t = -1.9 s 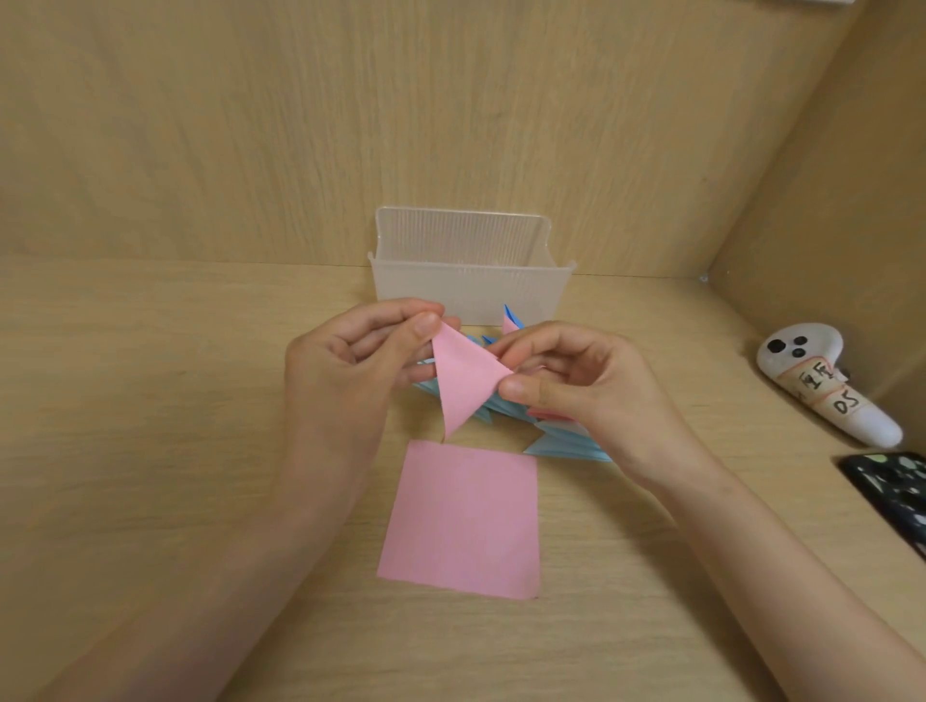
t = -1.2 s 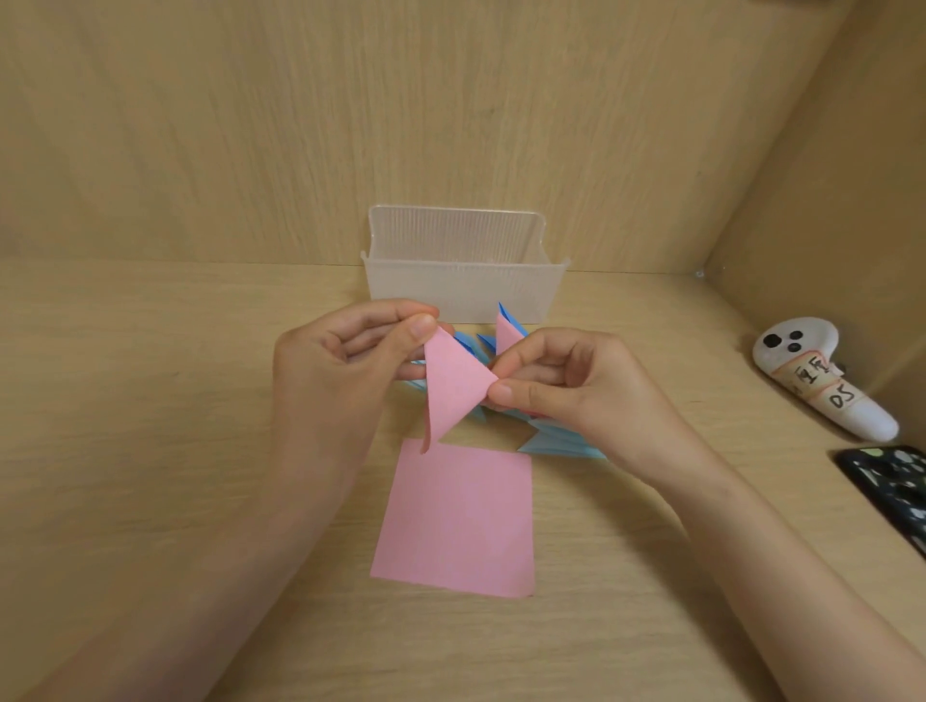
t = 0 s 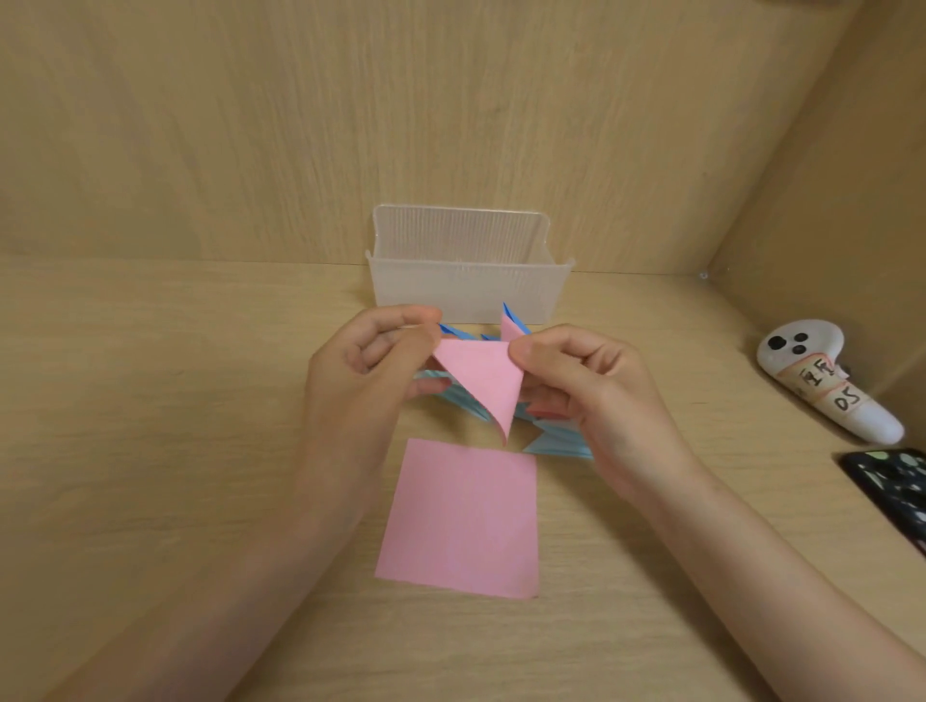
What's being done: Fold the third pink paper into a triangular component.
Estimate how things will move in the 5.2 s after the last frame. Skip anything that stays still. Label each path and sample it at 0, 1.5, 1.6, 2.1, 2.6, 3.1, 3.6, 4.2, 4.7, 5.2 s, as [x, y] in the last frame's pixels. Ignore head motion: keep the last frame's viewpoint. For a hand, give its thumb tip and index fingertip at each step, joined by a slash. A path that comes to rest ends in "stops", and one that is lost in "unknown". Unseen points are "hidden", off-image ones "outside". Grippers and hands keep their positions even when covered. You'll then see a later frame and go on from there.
folded pink paper triangle: [488, 373] [471, 409] [472, 406] [455, 383] [451, 379] [446, 374] [456, 380] [408, 377] [379, 388] [379, 388]
left hand: [433, 325]/[440, 312] [474, 359]/[480, 363] [472, 356]/[475, 357] [445, 331]/[449, 338] [440, 325]/[442, 334] [436, 323]/[440, 332] [448, 330]/[453, 335] [399, 331]/[406, 335] [416, 353]/[417, 338] [488, 522]/[487, 431]
right hand: [512, 350]/[511, 362] [480, 383]/[481, 388] [480, 378]/[480, 388] [487, 385]/[490, 400] [483, 379]/[493, 409] [482, 372]/[512, 408] [486, 381]/[492, 398] [512, 349]/[519, 372] [488, 381]/[501, 402] [483, 385]/[498, 406]

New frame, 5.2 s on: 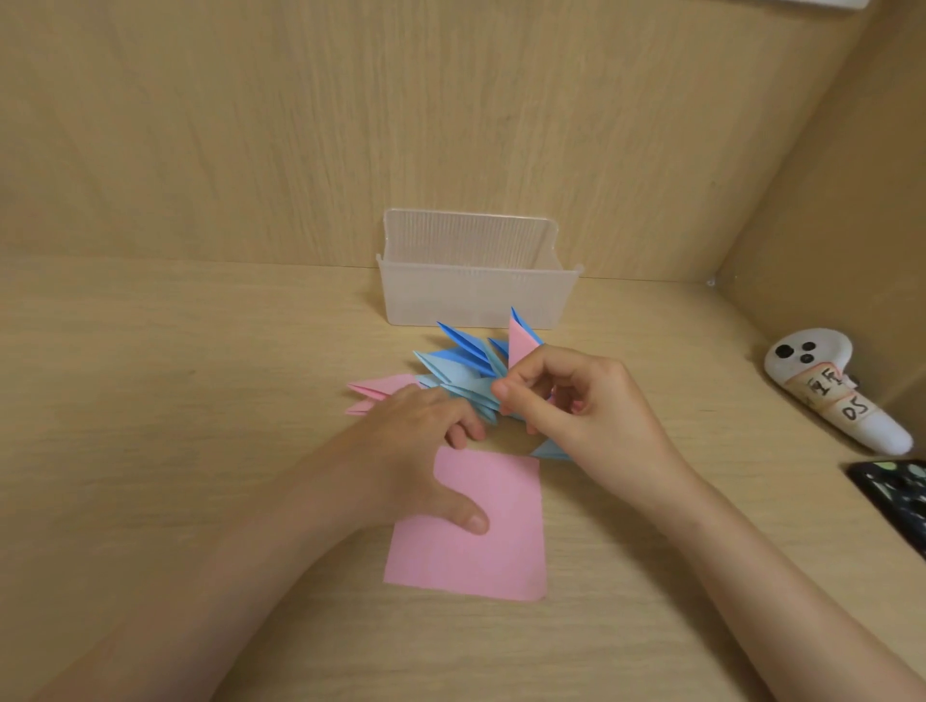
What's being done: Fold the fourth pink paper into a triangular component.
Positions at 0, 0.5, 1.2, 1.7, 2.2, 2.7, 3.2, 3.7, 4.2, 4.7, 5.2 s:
pink origami paper: [469, 521] [460, 525] [463, 518] [479, 440] [479, 376] [492, 341] [504, 345] [488, 385] [487, 392] stops
flat pink square sheet: hidden hidden [542, 535] [473, 505] stops
left hand: [495, 525]/[494, 435] [485, 532]/[483, 454] [491, 455]/[488, 446] [479, 380]/[477, 396] [432, 333]/[453, 341] [449, 333]/[471, 348] [464, 341]/[487, 357] [487, 366]/[488, 317] [488, 366]/[485, 335] [488, 362]/[486, 341] [483, 353]/[484, 338]
right hand: [492, 389]/[506, 410] [490, 394]/[503, 412] [480, 431]/[487, 444] [508, 372]/[501, 345] [502, 404]/[485, 344] [506, 373]/[510, 375] [542, 341]/[537, 359] [511, 369]/[511, 361] [511, 370]/[514, 372] stops

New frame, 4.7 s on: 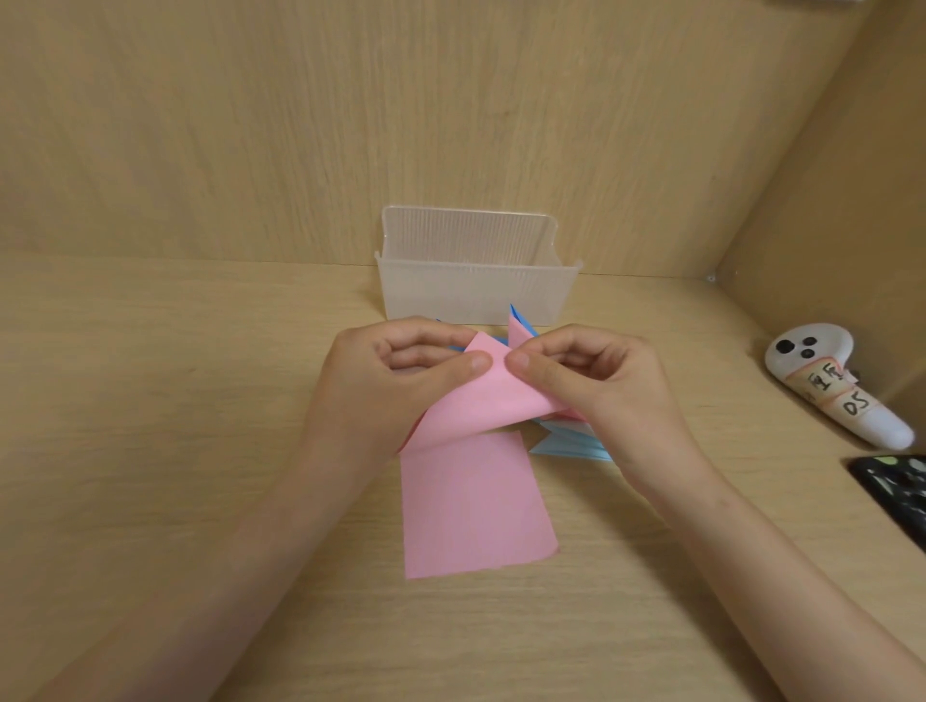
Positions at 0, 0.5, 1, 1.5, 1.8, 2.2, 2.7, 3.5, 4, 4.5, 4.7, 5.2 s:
pink origami paper: [486, 391] [485, 394] [484, 385] [504, 366] [510, 356] [512, 354] [502, 345] [500, 338] [512, 333] [481, 364] [474, 373] [467, 366]
left hand: [487, 359]/[484, 337] [482, 349]/[483, 334] [475, 336]/[481, 331] [470, 335]/[476, 331] [462, 332]/[472, 328] [471, 333]/[469, 328] [465, 333]/[464, 331] [463, 326]/[462, 329] [485, 345]/[473, 313] [511, 367]/[496, 363] [513, 365]/[493, 372] [521, 366]/[499, 365]
right hand: [512, 361]/[512, 368] [509, 363]/[512, 369] [505, 358]/[517, 358] [491, 372]/[479, 370] [513, 363]/[492, 352] [511, 353]/[503, 355] [508, 348]/[509, 369] [525, 348]/[516, 366] [530, 336]/[528, 357] [495, 375]/[504, 387] [494, 382]/[496, 392] [499, 374]/[504, 382]

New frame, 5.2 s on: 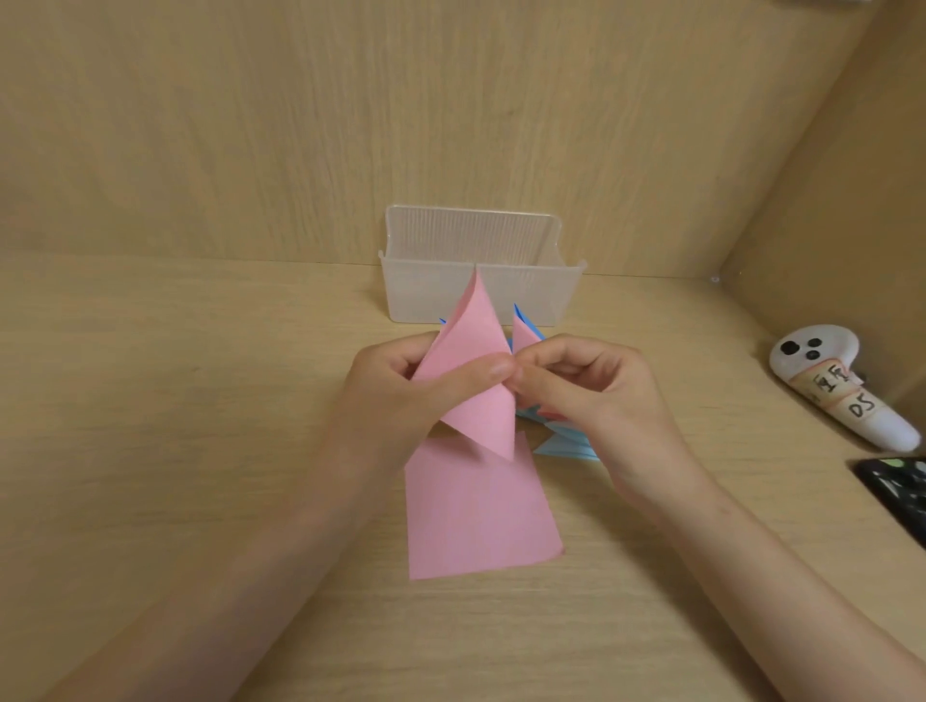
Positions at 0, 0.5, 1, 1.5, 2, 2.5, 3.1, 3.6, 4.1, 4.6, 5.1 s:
pink origami paper: [472, 366] [441, 351] [405, 327] [418, 336] [468, 374] [465, 391] [451, 407] [447, 420] [463, 399] [465, 395] [394, 341]
left hand: [527, 367]/[505, 366] [480, 330]/[470, 344] [432, 296]/[426, 315] [446, 306]/[443, 325] [502, 355]/[506, 355] [495, 350]/[498, 360] [452, 313]/[456, 317] [406, 274]/[406, 277] [482, 335]/[480, 344] [489, 345]/[480, 358] [399, 282]/[400, 302]
right hand: [504, 375]/[509, 382] [487, 391]/[486, 400] [489, 404]/[484, 418] [521, 361]/[517, 376] [502, 380]/[504, 381] [498, 387]/[499, 390] [486, 405]/[489, 406] [478, 420]/[486, 422] [490, 401]/[494, 404] [493, 390]/[498, 398] [490, 415]/[498, 428]

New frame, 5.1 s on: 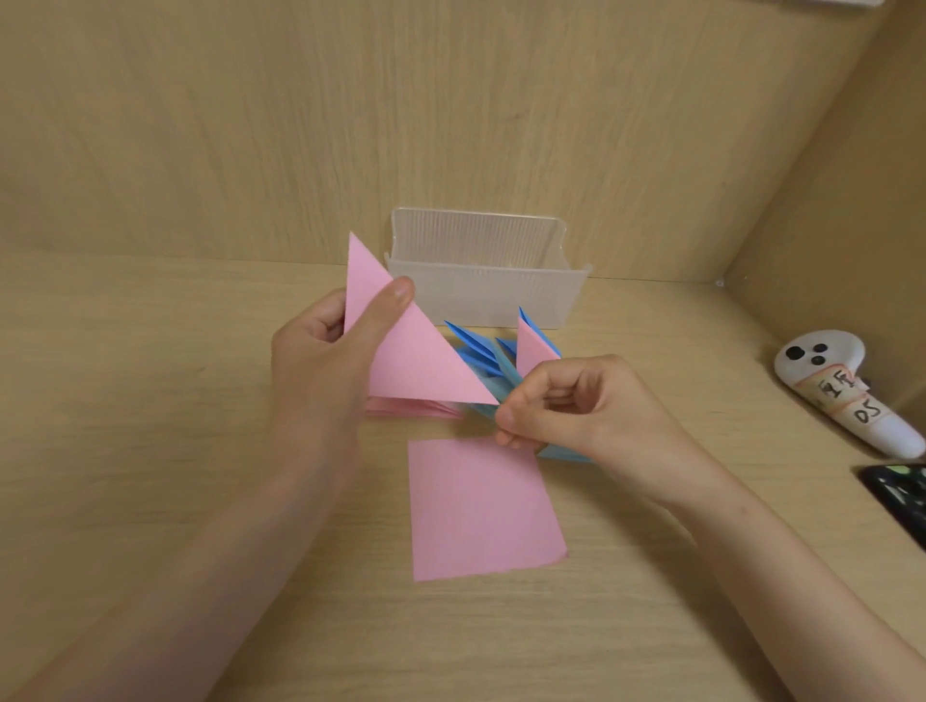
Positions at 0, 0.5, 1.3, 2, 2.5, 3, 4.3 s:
pink origami paper: [401, 343] [479, 402] [487, 388] [500, 358] [491, 394] [491, 389] [511, 359]
left hand: [406, 284]/[407, 304] [503, 354]/[497, 373] [473, 354]/[471, 344] [482, 366]/[495, 352] [484, 338]/[490, 305] [482, 343]/[475, 319] [479, 331]/[464, 316]
right hand: [495, 418]/[503, 430] [506, 392]/[503, 399] [533, 352]/[514, 338] [518, 367]/[518, 383] [505, 385]/[516, 396] [511, 375]/[507, 379] [538, 350]/[524, 350]

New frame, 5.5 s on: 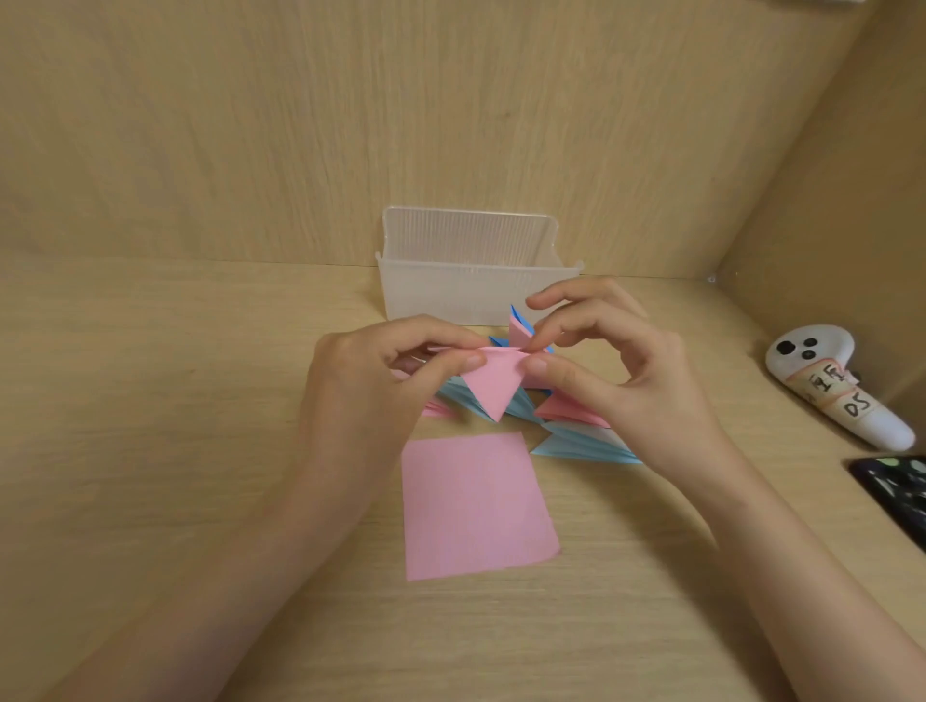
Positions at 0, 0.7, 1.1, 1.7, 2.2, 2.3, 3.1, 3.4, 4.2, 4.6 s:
pink origami paper: [493, 376] [491, 387] [502, 372] [509, 372] [509, 367] [506, 363] [484, 402] [485, 399] [445, 364] [461, 379]
left hand: [482, 353]/[495, 340] [480, 362]/[501, 355] [483, 344]/[487, 334] [488, 351]/[488, 337] [482, 346]/[483, 335] [479, 342]/[478, 331] [488, 352]/[494, 356] [486, 347]/[491, 354] [431, 309]/[439, 318] [449, 318]/[455, 329]
right hand: [523, 369]/[530, 356] [522, 384]/[525, 368] [518, 359]/[526, 361] [521, 349]/[521, 356] [532, 346]/[520, 353] [518, 347]/[521, 356] [497, 382]/[493, 387] [496, 384]/[496, 395] [497, 377]/[501, 398] [532, 350]/[524, 365]

